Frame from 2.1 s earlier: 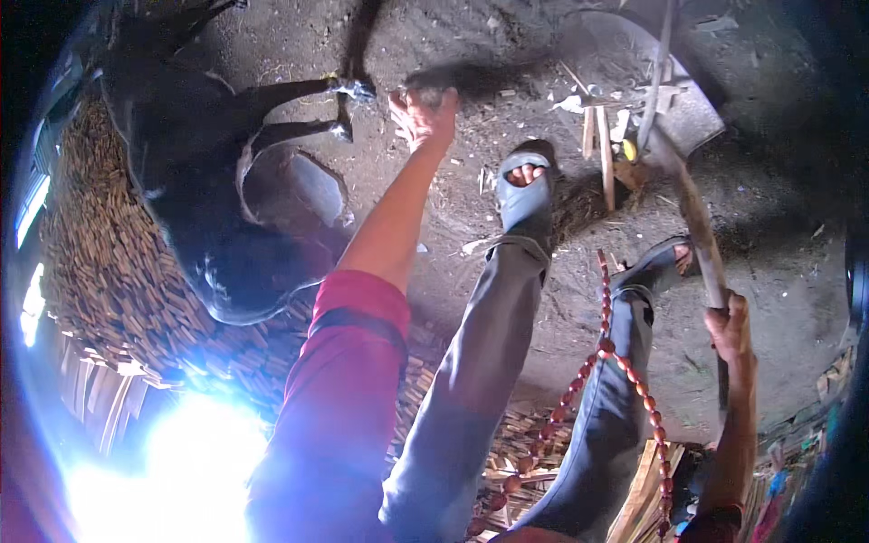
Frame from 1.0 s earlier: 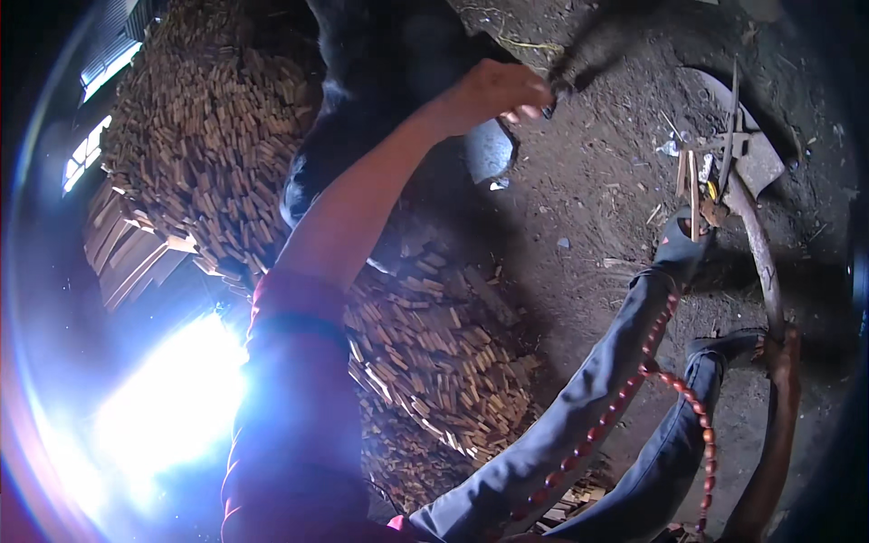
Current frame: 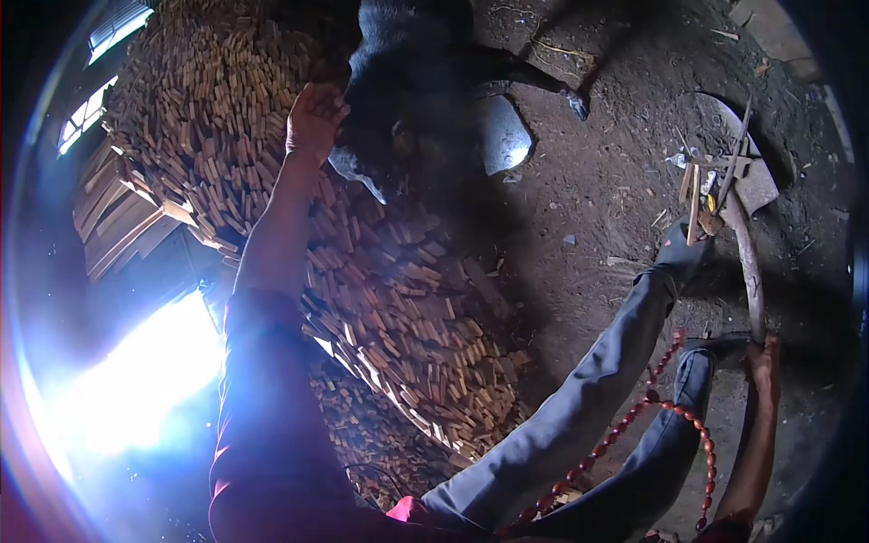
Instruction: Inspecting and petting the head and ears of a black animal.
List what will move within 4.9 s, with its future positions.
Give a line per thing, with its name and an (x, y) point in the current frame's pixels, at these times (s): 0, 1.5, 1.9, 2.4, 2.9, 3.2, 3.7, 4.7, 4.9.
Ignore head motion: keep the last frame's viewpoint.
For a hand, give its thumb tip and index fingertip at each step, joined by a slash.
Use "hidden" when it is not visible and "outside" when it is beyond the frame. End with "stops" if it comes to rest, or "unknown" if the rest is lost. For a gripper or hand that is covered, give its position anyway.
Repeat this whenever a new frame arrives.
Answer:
shovel with wooden handle: (739, 224) (718, 280) (680, 333) (659, 348) (608, 327) (601, 300) (587, 297) (594, 316) (593, 314)
black dog: (411, 68) (437, 48) (432, 47) (455, 64) (434, 92) (450, 76) (443, 77) (432, 93) (429, 88)
left hand: (305, 84)/(329, 85) (450, 130)/(405, 113) (459, 173)/(417, 126) (440, 129)/(436, 109) (438, 196)/(431, 178) (466, 201)/(459, 192) (451, 172)/(445, 154) (428, 171)/(407, 174) (417, 172)/(403, 172)
right hand: (754, 344)/(754, 343) (689, 398)/(691, 402) (628, 409)/(629, 415) (587, 412)/(588, 417) (562, 393)/(561, 400) (554, 386)/(554, 395) (544, 380)/(545, 390) (546, 382)/(545, 392) (543, 379)/(542, 385)

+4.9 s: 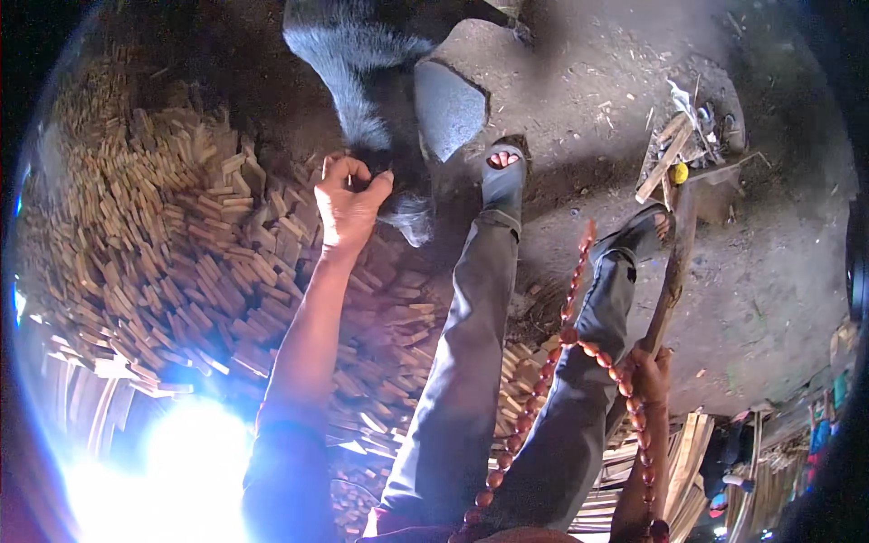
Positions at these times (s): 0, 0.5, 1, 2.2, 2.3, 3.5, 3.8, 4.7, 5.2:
shovel with wooden handle: (682, 244) (685, 239) (685, 194) (649, 131) stops
black dog: (364, 61) (365, 74) (389, 82) (424, 82) (424, 83) (431, 67) (429, 58) (435, 58) (442, 65)
left hand: (386, 176)/(367, 183) (395, 194)/(370, 149) (413, 190)/(380, 149) (430, 185)/(405, 141) (434, 183)/(408, 139) (438, 162)/(428, 140) (448, 163)/(429, 137) (461, 167)/(438, 137) (464, 164)/(434, 133)
right hand: (635, 349)/(635, 356) (640, 343)/(640, 352) (661, 293)/(663, 298) (505, 172)/(501, 153) (481, 169)/(476, 153) (449, 160)/(445, 146) (451, 168)/(448, 148) (465, 159)/(453, 149) (482, 171)/(480, 162)

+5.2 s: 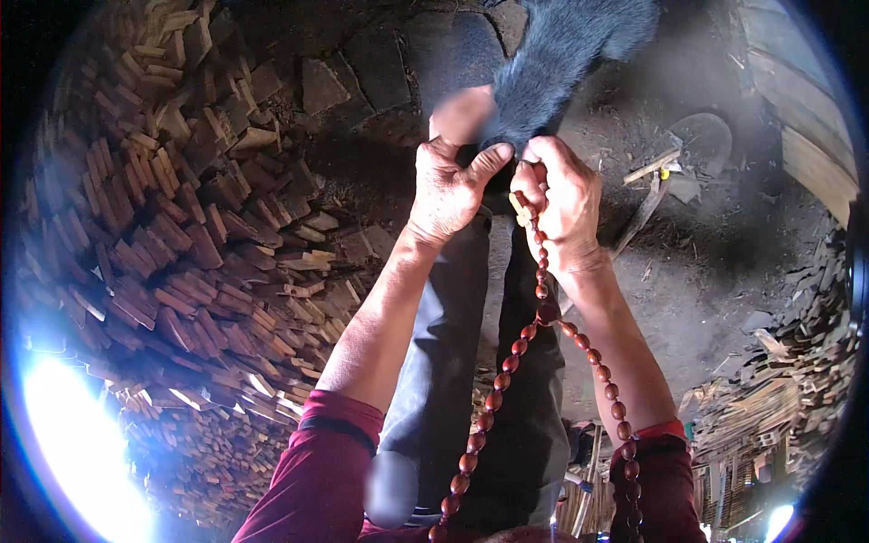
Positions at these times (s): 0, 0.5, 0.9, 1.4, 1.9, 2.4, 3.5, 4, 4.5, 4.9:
black dog: (559, 52) (518, 76) (510, 68) (522, 54) (532, 45) (555, 60) (575, 78) (554, 85) (575, 69) (592, 47)
left hand: (511, 154)/(498, 105) (487, 132)/(472, 92) (481, 118)/(470, 81) (481, 121)/(467, 83) (482, 126)/(467, 85) (491, 134)/(478, 97) (493, 98)/(501, 104) (468, 99)/(487, 118) (505, 183)/(490, 160) (555, 217)/(546, 207)
right hand: (523, 170)/(528, 162) (584, 194)/(585, 195) (598, 184)/(598, 178) (603, 273)/(596, 273) (591, 287)/(584, 287) (638, 263)/(635, 263) (516, 172)/(540, 149) (543, 152)/(546, 156) (584, 142)/(576, 134) (615, 152)/(582, 136)

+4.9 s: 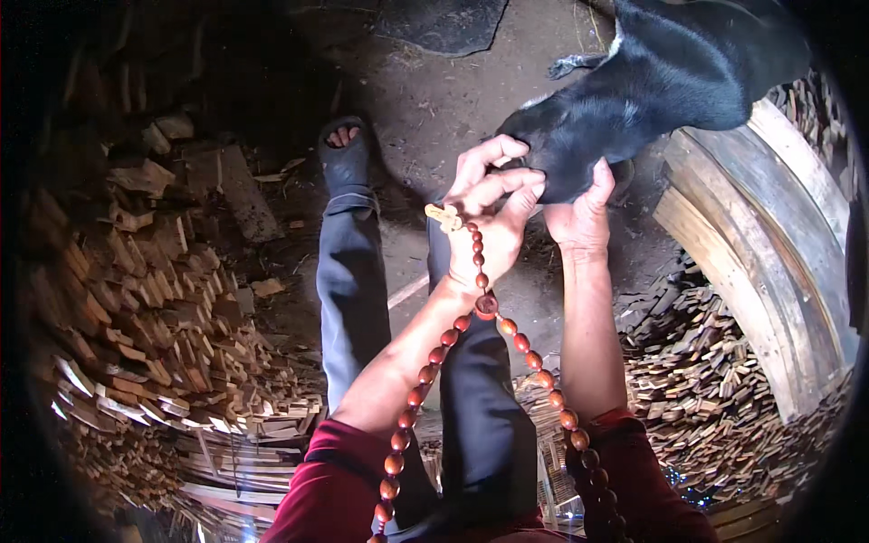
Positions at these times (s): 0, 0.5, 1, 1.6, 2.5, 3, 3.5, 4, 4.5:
black dog: (659, 81) (668, 86) (662, 82) (659, 74) (671, 67) (679, 63) (692, 77) (684, 91) (679, 96)
left hand: (540, 190)/(540, 176) (557, 219)/(571, 205) (560, 228)/(576, 206) (574, 244)/(587, 204) (581, 221)/(602, 198) (557, 138)/(512, 56) (593, 193)/(601, 162) (586, 157)/(578, 194) (583, 156)/(581, 118)
right hand: (608, 156)/(566, 128) (584, 166)/(583, 171) (585, 154)/(575, 147) (592, 147)/(574, 146) (601, 140)/(575, 139) (608, 92)/(615, 94) (683, 109)/(664, 111) (629, 126)/(653, 121) (606, 158)/(626, 135)

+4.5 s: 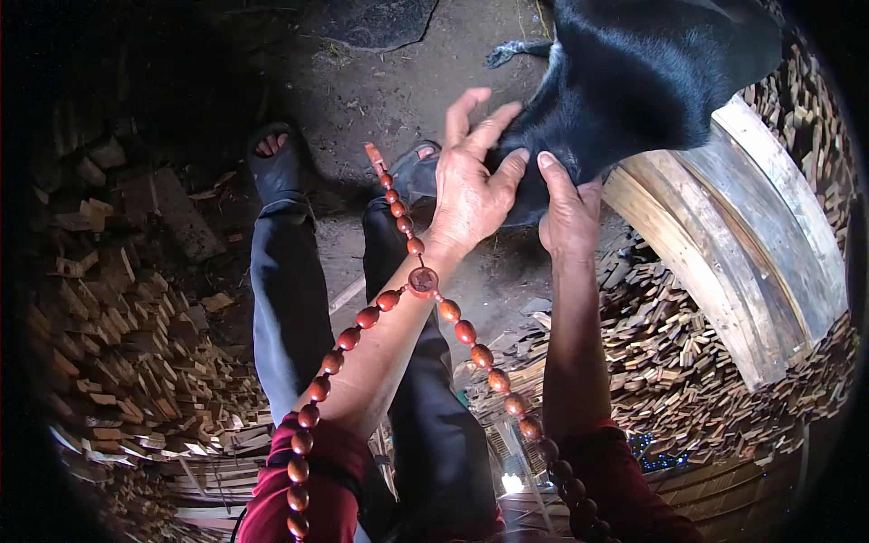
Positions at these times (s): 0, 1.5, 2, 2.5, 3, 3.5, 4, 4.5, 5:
black dog: (627, 88) (629, 84) (624, 85) (624, 85) (626, 80) (627, 87) (629, 90) (629, 85) (626, 66)
left hand: (517, 155)/(515, 115) (518, 192)/(516, 183) (505, 171)/(500, 150) (521, 209)/(518, 186) (514, 204)/(512, 192) (482, 145)/(485, 155) (490, 154)/(495, 144) (507, 153)/(503, 152) (507, 149)/(499, 140)
right hand: (543, 155)/(565, 128) (542, 140)/(581, 126) (553, 164)/(566, 137) (569, 157)/(577, 127) (572, 158)/(568, 130) (576, 165)/(573, 132) (577, 173)/(570, 137) (587, 182)/(593, 180) (506, 141)/(517, 125)

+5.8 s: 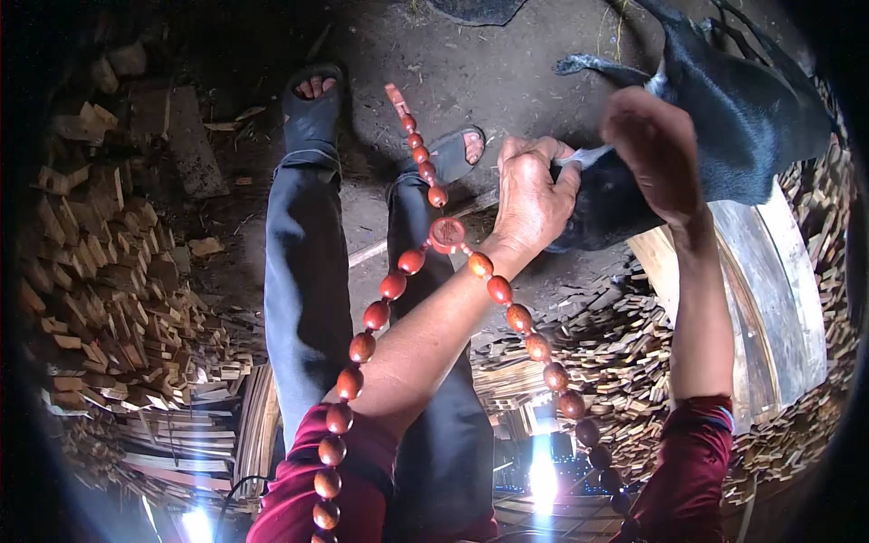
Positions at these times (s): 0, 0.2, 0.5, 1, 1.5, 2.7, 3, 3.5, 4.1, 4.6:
black dog: (717, 133) (708, 132) (698, 135) (680, 155) (700, 146) (684, 143) (690, 151) (686, 143) stops
left hand: (579, 167)/(569, 156) (570, 159)/(561, 153) (610, 177)/(593, 147) (612, 232)/(607, 157) (586, 238)/(601, 157) (587, 223)/(600, 150) (593, 227)/(606, 153) (591, 220)/(602, 146) (605, 223)/(611, 150) (603, 221)/(607, 145)
right hand: (613, 131)/(619, 124) (664, 167)/(667, 163) (576, 230)/(572, 225) (476, 165)/(471, 164) (526, 213)/(520, 211) (548, 210)/(541, 208) (545, 205)/(538, 203) (560, 202)/(551, 201) (563, 221)/(550, 220) (561, 219)/(543, 216)

